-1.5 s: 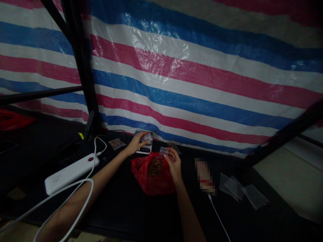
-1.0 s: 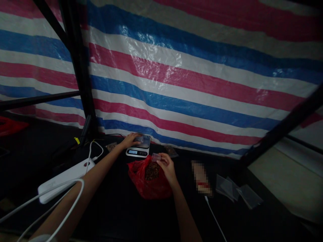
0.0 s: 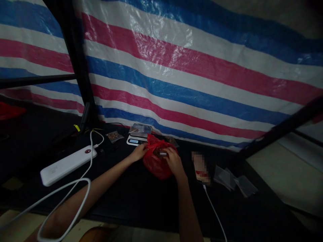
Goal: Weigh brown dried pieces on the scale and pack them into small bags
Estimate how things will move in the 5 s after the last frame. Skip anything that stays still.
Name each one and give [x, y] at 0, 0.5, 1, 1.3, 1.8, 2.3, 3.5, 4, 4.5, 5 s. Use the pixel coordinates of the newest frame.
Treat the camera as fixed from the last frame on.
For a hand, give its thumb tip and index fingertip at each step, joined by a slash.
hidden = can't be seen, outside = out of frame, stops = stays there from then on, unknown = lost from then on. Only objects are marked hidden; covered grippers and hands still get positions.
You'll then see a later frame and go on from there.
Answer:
small clear zip bag: [140, 129] [140, 129] [140, 129] [140, 129] [140, 129] [140, 129] [140, 129] [145, 129] [142, 128] [150, 143]
small clear plastic cup: [163, 153] [159, 153] [155, 154] [152, 155] [159, 149] [160, 148] [165, 145] [170, 144] [166, 144] [165, 144]
left hand: [149, 149]/[151, 148] [147, 147]/[150, 145] [144, 142]/[148, 142] [141, 142]/[145, 143] [146, 147]/[150, 145] [145, 147]/[148, 144] [145, 154]/[144, 153] [149, 134]/[150, 128] [143, 134]/[143, 124] [154, 147]/[154, 139]
right hand: [167, 157]/[162, 150] [162, 158]/[156, 152] [156, 159]/[152, 152] [151, 159]/[148, 152] [159, 152]/[160, 145] [161, 151]/[161, 144] [167, 149]/[166, 142] [171, 147]/[171, 141] [168, 148]/[167, 142] [166, 148]/[167, 141]

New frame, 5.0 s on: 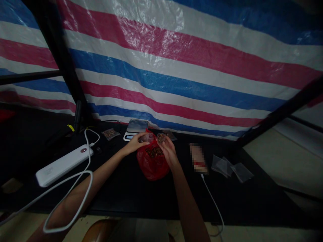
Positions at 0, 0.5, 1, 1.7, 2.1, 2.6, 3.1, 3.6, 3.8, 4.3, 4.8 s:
red plastic bag of dried pieces: [153, 158] [153, 158] [153, 158] [153, 158] [153, 158] [154, 155] [154, 153] [154, 151] [153, 151] [152, 152] [153, 154]
small clear zip bag: [147, 138] [149, 143] [148, 145] [141, 117] [137, 126] stops
small clear plastic cup: [161, 138] [157, 141] [153, 142] [158, 142] [161, 143] [159, 149] [159, 147] [156, 146] [158, 147] [154, 146] [155, 144]
left hand: [150, 142]/[151, 134] [152, 149]/[153, 140] [152, 149]/[153, 141] [146, 122]/[145, 117] [134, 124]/[136, 123] [145, 154]/[143, 155] [143, 148]/[145, 149] [146, 144]/[147, 147] [145, 145]/[146, 147] [144, 145]/[146, 147] [143, 147]/[145, 148]
right hand: [163, 142]/[163, 135] [161, 142]/[161, 137] [157, 145]/[155, 138] [162, 143]/[161, 138] [162, 145]/[163, 139] [161, 152]/[159, 143] [161, 151]/[156, 144] [159, 151]/[155, 144] [157, 152]/[154, 145] [154, 151]/[155, 144] [156, 148]/[157, 140]

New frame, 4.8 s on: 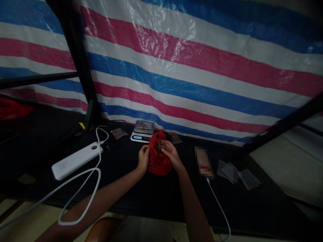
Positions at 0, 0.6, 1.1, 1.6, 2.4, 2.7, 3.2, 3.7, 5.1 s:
red plastic bag of dried pieces: [160, 155] [165, 161] [165, 160] [165, 160] [165, 160] [165, 160] [165, 160] [165, 160] [163, 152]
small clear zip bag: [144, 126] [144, 126] [145, 126] [146, 127] [156, 143] [154, 143] [154, 143] [149, 127] [143, 127]
small clear plastic cup: [161, 145] [171, 141] [175, 139] [172, 138] [167, 140] [163, 141] [159, 143] [177, 149] [167, 150]
left hand: [149, 147]/[151, 149] [156, 146]/[159, 145] [150, 129]/[153, 121] [149, 131]/[149, 123] [158, 147]/[162, 140] [157, 148]/[161, 139] [158, 151]/[162, 143] [154, 131]/[154, 125] [159, 164]/[161, 163]
right hand: [162, 149]/[163, 142] [172, 143]/[173, 137] [176, 141]/[178, 135] [174, 141]/[175, 136] [169, 144]/[169, 137] [165, 142]/[162, 135] [164, 145]/[157, 141] [177, 151]/[177, 144] [173, 152]/[167, 150]

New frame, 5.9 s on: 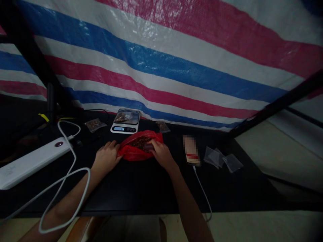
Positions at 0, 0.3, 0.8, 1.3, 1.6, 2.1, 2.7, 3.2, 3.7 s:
red plastic bag of dried pieces: [140, 146] [144, 144] [144, 145] [145, 147] [157, 144] stops
small clear zip bag: [126, 117] [126, 117] [126, 117] [126, 117] [126, 117] [127, 117] [135, 131] [140, 141] [138, 144]
small clear plastic cup: [148, 146] [145, 146] [145, 146] [147, 142] [162, 130] [158, 132] [153, 133] [148, 136] [142, 142]
left hand: [123, 153]/[119, 150] [130, 154]/[132, 149] [132, 156]/[134, 151] [134, 156]/[138, 148] [148, 155]/[153, 147] [127, 130]/[129, 114] [134, 136]/[140, 129] [139, 147]/[146, 135] [142, 153]/[148, 138]
right hand: [151, 151]/[148, 145] [148, 151]/[146, 145] [143, 151]/[143, 144] [149, 148]/[149, 140] [163, 135]/[162, 127] unknown

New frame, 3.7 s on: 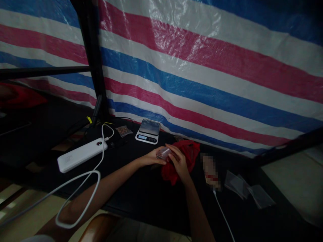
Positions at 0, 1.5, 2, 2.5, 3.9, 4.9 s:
red plastic bag of dried pieces: [180, 160] [180, 160] [180, 160] [180, 160] [174, 161] [176, 170]
small clear zip bag: [161, 154] [150, 128] stops
small clear plastic cup: [167, 153] hidden hidden [184, 148] [173, 157] [176, 154]
left hand: [166, 164]/[170, 151] [196, 201]/[201, 191] [187, 204]/[190, 192] [173, 165]/[176, 157] [164, 149]/[166, 150] [158, 135]/[159, 127]

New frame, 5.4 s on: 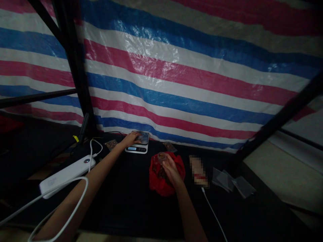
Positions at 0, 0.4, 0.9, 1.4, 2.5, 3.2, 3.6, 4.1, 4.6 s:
small clear zip bag: [139, 138] [133, 140] [137, 151] [142, 159] [145, 160] stops
small clear plastic cup: [162, 159] [154, 159] [136, 174] stops
left hand: [141, 143]/[142, 136] [138, 142]/[138, 137] [144, 155]/[144, 148] [146, 167]/[149, 153] [147, 169]/[150, 154] [148, 168]/[150, 156] stops
right hand: [163, 162]/[163, 154] [152, 164]/[154, 154] [146, 163]/[145, 155] [145, 161]/[143, 159] [150, 161]/[148, 160] [150, 161]/[148, 159] [150, 161]/[149, 160] [152, 161]/[148, 161] [154, 162]/[148, 162]

